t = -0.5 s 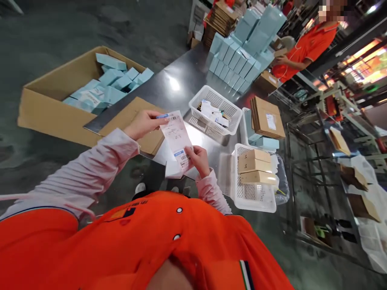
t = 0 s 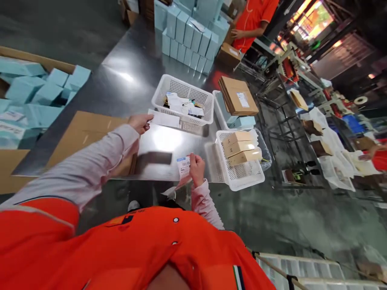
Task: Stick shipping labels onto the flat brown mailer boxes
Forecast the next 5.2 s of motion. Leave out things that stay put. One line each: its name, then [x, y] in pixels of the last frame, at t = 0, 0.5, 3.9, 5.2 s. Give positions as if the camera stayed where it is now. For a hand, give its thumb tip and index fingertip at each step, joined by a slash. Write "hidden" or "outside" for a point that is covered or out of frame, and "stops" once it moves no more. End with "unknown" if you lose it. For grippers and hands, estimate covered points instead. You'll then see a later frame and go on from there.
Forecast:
strip of white shipping labels: [184, 171] [182, 175] [33, 169] [76, 192]
flat brown mailer box: [91, 139] [91, 139] hidden [171, 150]
white shipping label: [184, 166] [180, 174] hidden [160, 157]
left hand: [157, 115]/[155, 117] [182, 143]/[179, 144] [43, 156]/[58, 150] [81, 177]/[89, 176]
right hand: [192, 153]/[187, 158] [185, 157]/[191, 155] unknown

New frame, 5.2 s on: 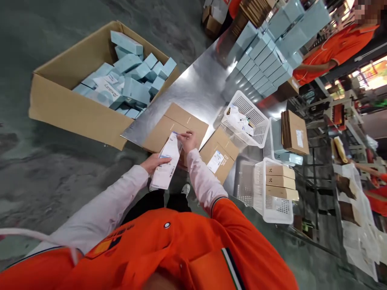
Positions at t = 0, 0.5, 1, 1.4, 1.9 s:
strip of white shipping labels: [164, 169] [151, 139] [169, 111] [201, 147] [174, 172]
flat brown mailer box: [177, 130] [177, 130] [203, 144] [227, 155] [224, 157]
white shipping label: [172, 147] [174, 142] [202, 151] [225, 159] [222, 160]
left hand: [174, 160]/[171, 159] [149, 151]/[148, 157] [171, 123]/[169, 120] [204, 155]/[196, 155] [182, 160]/[176, 163]
right hand: [178, 137]/[180, 136] [162, 165]/[159, 155] unknown

